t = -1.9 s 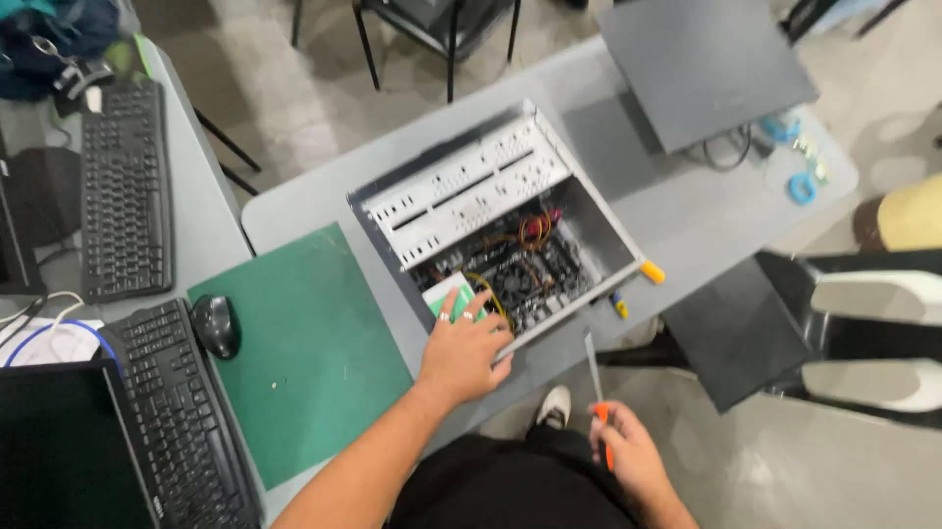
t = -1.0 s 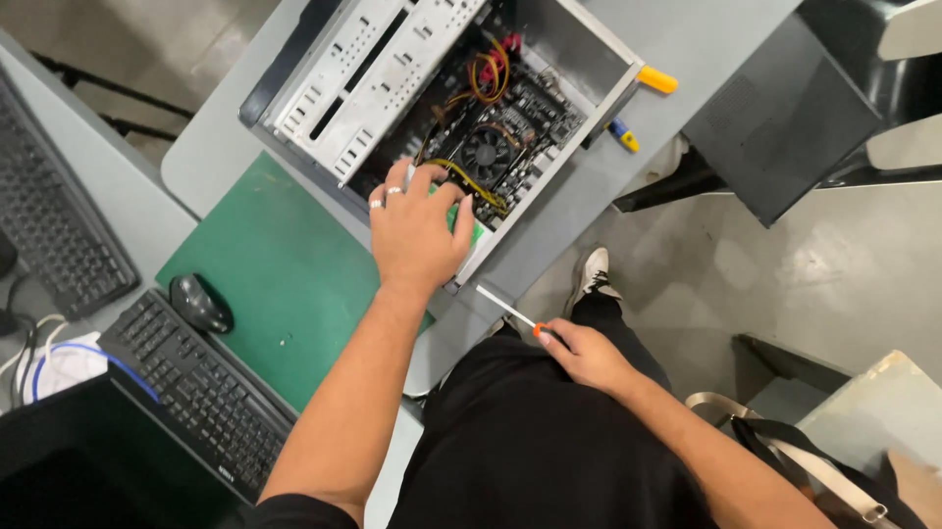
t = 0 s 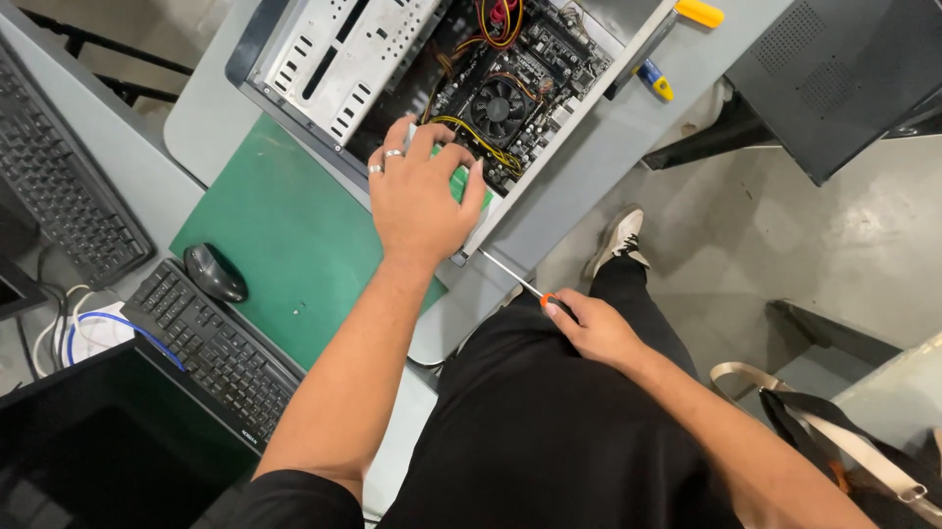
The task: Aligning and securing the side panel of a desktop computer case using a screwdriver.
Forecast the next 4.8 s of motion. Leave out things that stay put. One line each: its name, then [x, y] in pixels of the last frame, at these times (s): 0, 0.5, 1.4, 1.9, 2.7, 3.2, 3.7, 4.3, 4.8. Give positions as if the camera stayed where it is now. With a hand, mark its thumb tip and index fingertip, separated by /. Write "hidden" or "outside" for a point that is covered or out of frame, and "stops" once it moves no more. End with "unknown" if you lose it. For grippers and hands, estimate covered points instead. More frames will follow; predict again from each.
orange and black screwdriver: [540, 295] [543, 287] [537, 293] [544, 285] [739, 88] outside outside outside outside
desktop computer case: [453, 76] [453, 76] [453, 76] [453, 76] [453, 76] [453, 76] [453, 76] [453, 76] [436, 57]
left hand: [475, 167]/[464, 173] [472, 169]/[464, 175] [472, 169]/[462, 176] [475, 170]/[461, 174] [480, 132]/[454, 146] [466, 176]/[384, 181] [457, 190]/[392, 197] [460, 181]/[390, 185] [461, 183]/[394, 180]
right hand: [550, 309]/[551, 313] [551, 305]/[559, 293] [543, 308]/[547, 311] [546, 294]/[557, 303] [718, 121]/[717, 130] outside outside [692, 45]/[678, 29] [792, 28]/[776, 33]

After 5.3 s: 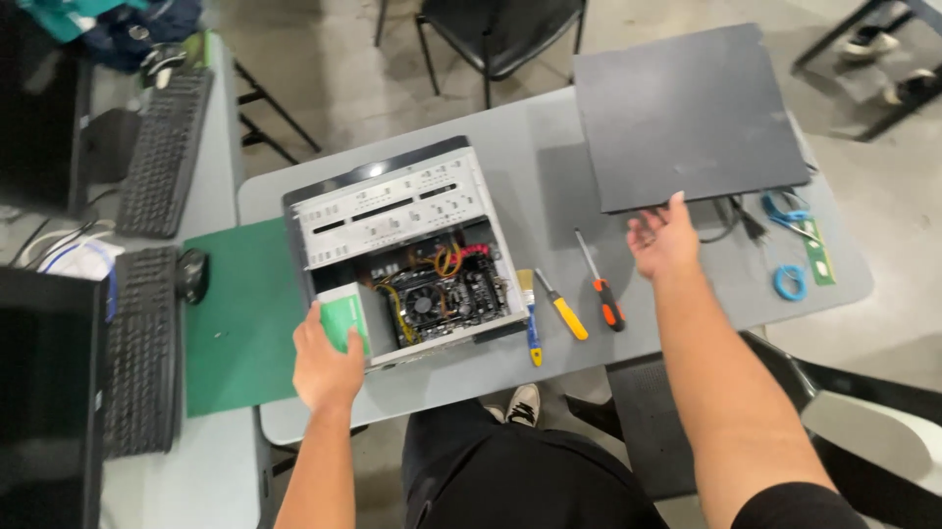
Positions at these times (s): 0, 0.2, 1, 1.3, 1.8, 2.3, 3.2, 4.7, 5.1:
desktop computer case: [408, 256] [408, 256] [414, 256] [411, 258] [395, 242] [401, 249] [364, 301] [310, 268] [314, 270]
plain dark grey side panel: [689, 118] [687, 116] [665, 125] stops
left hand: [353, 333]/[317, 307] [352, 336]/[318, 310] [321, 304]/[319, 324] [313, 307]/[313, 328] [300, 311]/[298, 335] [328, 355]/[306, 355] [223, 407]/[178, 394] [368, 362]/[282, 303] [320, 357]/[287, 286]
right hand: [679, 195]/[658, 210] [679, 184]/[665, 204] [493, 242]/[511, 237] [503, 254]/[510, 258] [492, 244]/[497, 250] [501, 258]/[506, 256] [498, 253]/[495, 230] [644, 206]/[636, 219] [634, 196]/[639, 215]

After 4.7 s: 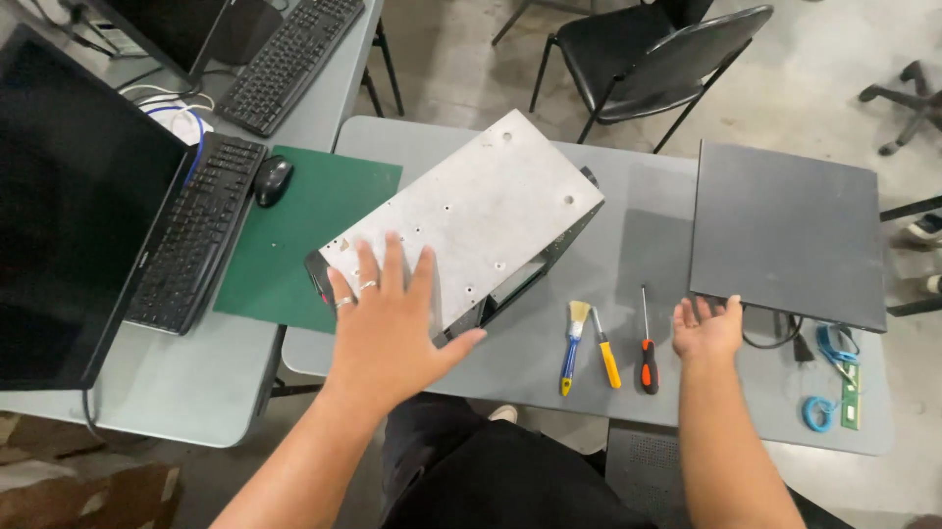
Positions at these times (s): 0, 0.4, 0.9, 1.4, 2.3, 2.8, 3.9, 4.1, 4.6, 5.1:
plain dark grey side panel: [787, 235] [801, 234] [829, 218] [863, 254] [575, 349] [529, 296] [503, 287] stops
left hand: [481, 335]/[424, 248] [433, 311]/[436, 235] [449, 270]/[446, 218] [662, 269]/[696, 231] [493, 375]/[484, 360] [439, 328]/[417, 318] [394, 310]/[363, 272] stops
right hand: [737, 299]/[717, 306] [736, 286]/[732, 305] [784, 349]/[801, 317] [814, 408]/[820, 377] [641, 359]/[653, 346] [586, 279]/[605, 275] [608, 260]/[609, 239] [606, 259]/[603, 237] [614, 264]/[613, 239] [592, 269]/[603, 249]

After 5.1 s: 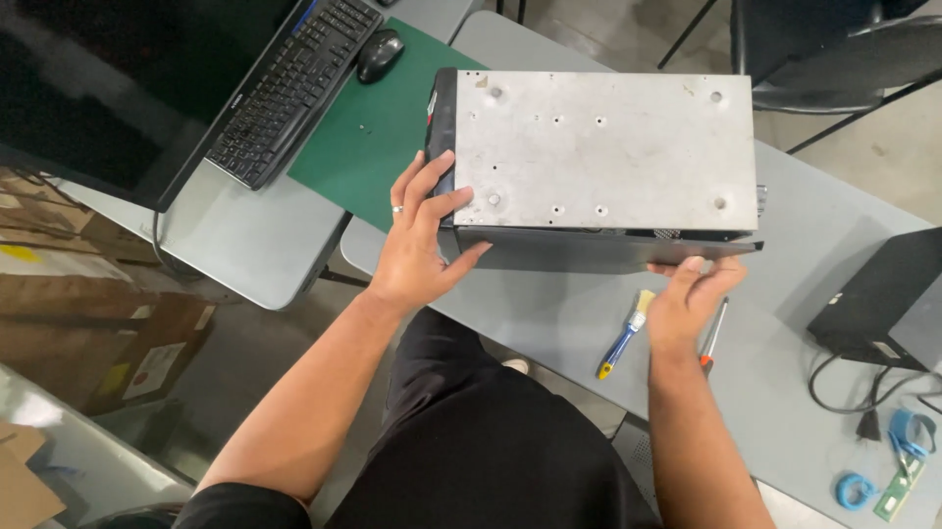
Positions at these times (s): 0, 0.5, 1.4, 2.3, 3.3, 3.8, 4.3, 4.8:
orange and black screwdriver: [708, 354] [708, 354] [708, 354] [708, 354] [708, 354] [767, 354] [663, 304] [667, 286]
desktop computer case: [596, 156] [601, 158] [605, 162] [608, 148] [647, 137] [685, 148] [714, 157] [714, 152]
plain dark grey side panel: [603, 248] [602, 248] [629, 252] [617, 248] [658, 236] [679, 239] [689, 244] [691, 236]
left hand: [489, 241]/[469, 193] [488, 233]/[475, 195] [545, 235]/[538, 189] [694, 227]/[785, 226] [719, 220]/[769, 219] [730, 218]/[775, 219] [732, 219]/[780, 219] [735, 225]/[781, 217]
right hand: [699, 264]/[720, 247] [644, 273]/[719, 242] [664, 271]/[730, 237] [656, 271]/[724, 235] [661, 349]/[664, 349] [749, 351]/[754, 356] [668, 282]/[631, 302] [682, 277]/[648, 270]

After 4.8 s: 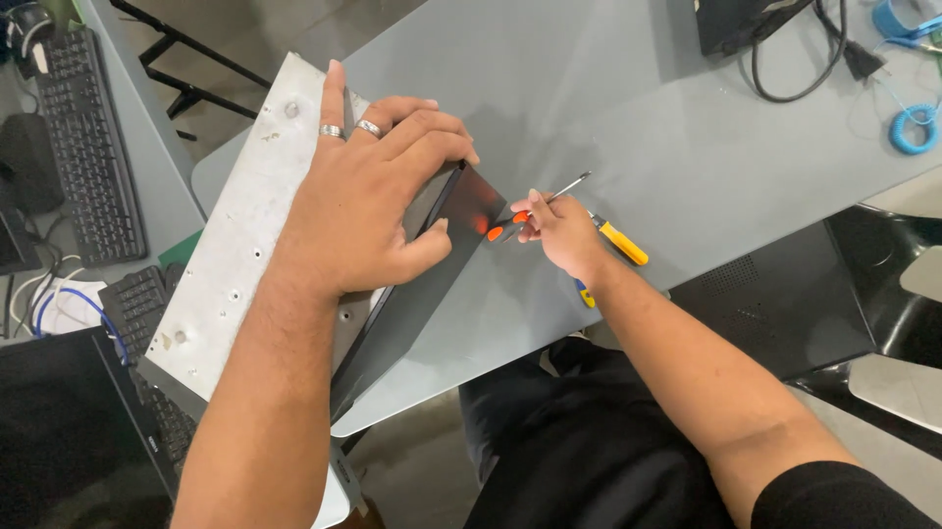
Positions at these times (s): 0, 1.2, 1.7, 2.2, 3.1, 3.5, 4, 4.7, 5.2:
orange and black screwdriver: [536, 209] [572, 234] [531, 255] [536, 243] [561, 231] [593, 230] [522, 235] [534, 246] [533, 245]
desktop computer case: [309, 247] [344, 281] [357, 272] [368, 267] [385, 253] [424, 185] [416, 169] [413, 167] [440, 170]
plain dark grey side panel: [417, 287] [433, 303] [447, 300] [454, 302] [481, 274] [520, 202] [522, 200] [520, 204] [527, 201]
left hand: [441, 221]/[464, 166] [448, 224]/[479, 174] [450, 224]/[475, 176] [452, 220]/[473, 178] [459, 242]/[482, 199] [485, 249]/[489, 231] [476, 230]/[489, 242] [469, 233]/[481, 230] [499, 244]/[496, 227]
right hand: [534, 193]/[511, 211] [580, 237]/[560, 233] [543, 270]/[518, 278] [536, 275]/[523, 261] [556, 250]/[547, 253] [589, 247]/[578, 257] [518, 249]/[506, 231] [520, 260]/[511, 249] [531, 264]/[516, 251]

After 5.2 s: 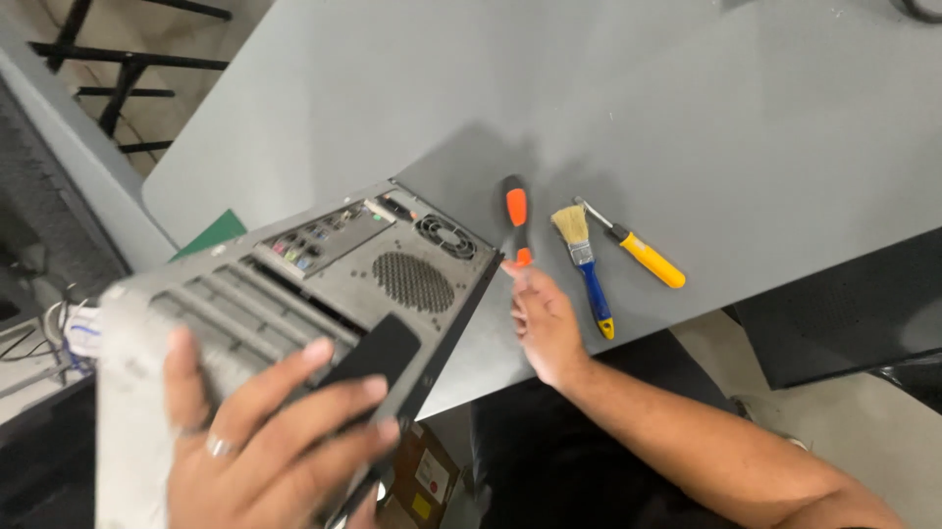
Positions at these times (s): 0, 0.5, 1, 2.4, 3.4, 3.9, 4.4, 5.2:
orange and black screwdriver: [523, 259] [680, 171] [673, 192] stops
desktop computer case: [287, 360] outside [196, 485] outside outside outside outside [177, 519]
plain dark grey side panel: [442, 360] outside [329, 515] [344, 471] [359, 461] [374, 415] [337, 497] [346, 467]
left hand: [377, 494]/[392, 420] outside/[320, 468] outside outside outside outside outside outside
right hand: [519, 286]/[502, 266] [707, 206]/[700, 186] [400, 388]/[408, 313] [432, 329]/[436, 272] [466, 284]/[436, 262] [489, 207]/[523, 213] [407, 388]/[411, 343] [450, 303]/[444, 314]

